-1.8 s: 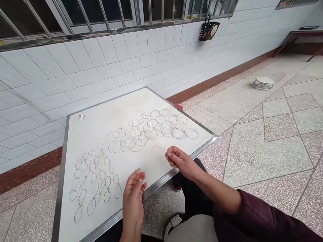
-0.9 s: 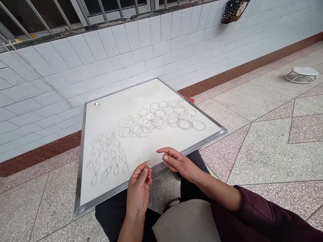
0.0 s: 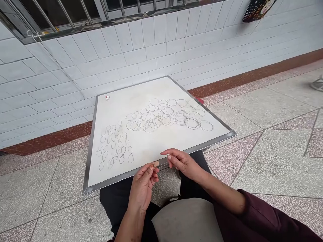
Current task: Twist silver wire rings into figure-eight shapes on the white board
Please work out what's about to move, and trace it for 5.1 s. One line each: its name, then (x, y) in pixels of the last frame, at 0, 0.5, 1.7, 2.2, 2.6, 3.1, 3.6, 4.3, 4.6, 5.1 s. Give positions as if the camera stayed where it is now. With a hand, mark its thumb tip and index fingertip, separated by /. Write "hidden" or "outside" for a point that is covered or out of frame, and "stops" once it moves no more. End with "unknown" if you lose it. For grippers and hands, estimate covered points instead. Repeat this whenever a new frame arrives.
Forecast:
thin silver wire ring: (166, 167) (166, 167) (158, 162) (156, 160) (154, 159) (155, 164) (155, 165) stops
left hand: (155, 166)/(157, 165) (157, 168)/(160, 167) (152, 167)/(154, 165) (152, 168)/(152, 166) (148, 166)/(149, 163) (147, 165)/(148, 164) (147, 167)/(146, 163) (149, 169)/(143, 158) (149, 167)/(141, 157) (152, 166)/(142, 156)
right hand: (168, 157)/(161, 155) (167, 157)/(161, 155) (168, 155)/(164, 163) (167, 157)/(164, 164) (166, 162)/(162, 161) (166, 163)/(163, 165) (165, 163)/(164, 164) (166, 165)/(164, 165) (164, 167)/(162, 167) (162, 163)/(161, 164)

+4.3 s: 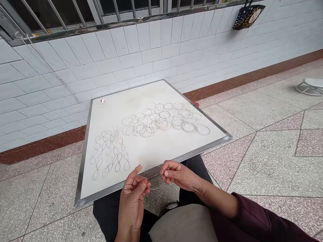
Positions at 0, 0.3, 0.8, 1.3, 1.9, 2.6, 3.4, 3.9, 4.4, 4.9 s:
thin silver wire ring: (152, 179) (151, 178) (152, 176) (154, 176) (151, 172) (149, 173) (152, 173) (152, 174) (149, 171) (149, 175)
right hand: (164, 174)/(162, 174) (162, 177)/(160, 177) (160, 172)/(159, 172) (161, 167)/(161, 169) (162, 173)/(160, 172) (158, 169)/(159, 170) (159, 168)/(159, 168) (159, 169)/(159, 169) (159, 174)/(158, 174) (154, 177)/(154, 175)

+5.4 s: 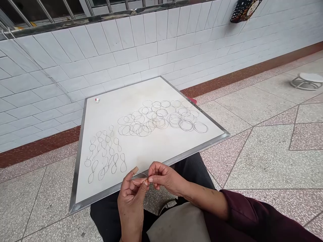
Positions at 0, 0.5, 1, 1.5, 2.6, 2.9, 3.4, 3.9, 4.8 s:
left hand: (146, 180)/(136, 169) (143, 178)/(134, 169) (140, 177)/(132, 169) (140, 177)/(132, 170) (142, 178)/(130, 167) (142, 178)/(130, 166) (148, 180)/(132, 167) (148, 182)/(132, 166) (147, 179)/(136, 165)
right hand: (149, 180)/(150, 176) (146, 180)/(149, 179) (146, 181)/(144, 180) (145, 182)/(145, 182) (148, 181)/(146, 181) (149, 184)/(146, 182) (139, 184)/(141, 183) (139, 179)/(140, 180) (144, 171)/(145, 169)

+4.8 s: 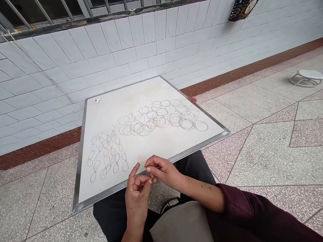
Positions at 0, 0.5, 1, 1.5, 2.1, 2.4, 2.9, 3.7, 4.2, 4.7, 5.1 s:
thin silver wire ring: (150, 174) (149, 171) (142, 178) (141, 175) (141, 172) (141, 172) (142, 170) (139, 174) (140, 174) (145, 175) (149, 178)
left hand: (149, 177)/(138, 164) (147, 174)/(137, 164) (141, 176)/(131, 167) (140, 173)/(130, 165) (141, 172)/(133, 166) (141, 172)/(131, 164) (139, 173)/(132, 165) (138, 175)/(130, 168) (139, 175)/(129, 168) (145, 178)/(133, 167) (151, 178)/(138, 166)
right hand: (146, 169)/(146, 168) (149, 164)/(147, 159) (144, 184)/(144, 182) (145, 183)/(142, 181) (145, 184)/(144, 179) (145, 183)/(143, 179) (145, 180)/(143, 179) (146, 181)/(144, 182) (146, 183)/(144, 186) (147, 172)/(141, 170) (147, 172)/(148, 175)

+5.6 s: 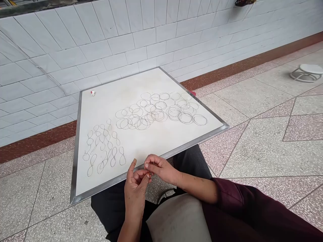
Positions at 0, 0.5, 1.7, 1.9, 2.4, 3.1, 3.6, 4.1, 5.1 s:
left hand: (149, 171)/(135, 160) (145, 172)/(139, 162) (143, 170)/(137, 162) (145, 169)/(138, 161) (148, 171)/(141, 159) (147, 172)/(136, 159) (148, 173)/(140, 162) (148, 174)/(142, 163) (145, 171)/(136, 161)
right hand: (144, 165)/(147, 168) (146, 160)/(147, 165) (142, 164)/(146, 169) (143, 164)/(147, 168) (142, 165)/(147, 169) (148, 174)/(146, 172) (147, 172)/(146, 173) (147, 173)/(146, 173) (144, 169)/(144, 170)

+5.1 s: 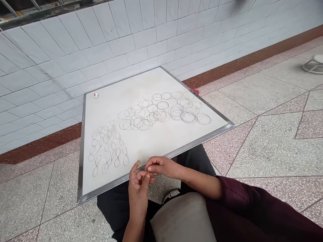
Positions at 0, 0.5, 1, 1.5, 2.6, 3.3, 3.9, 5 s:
thin silver wire ring: (147, 172) (146, 168) (146, 171) (143, 173) (154, 176) (152, 178) (154, 180) (155, 178)
left hand: (148, 171)/(139, 161) (144, 170)/(142, 163) (146, 173)/(142, 164) (145, 176)/(138, 168) (155, 182)/(152, 174) (152, 180)/(146, 173) (154, 180)/(150, 172) (157, 180)/(152, 173)
right hand: (147, 169)/(147, 170) (147, 166)/(148, 168) (146, 168)/(148, 170) (144, 170)/(145, 173) (153, 170)/(154, 170) (154, 174)/(154, 175) (154, 176)/(155, 178) (155, 177)/(152, 174)

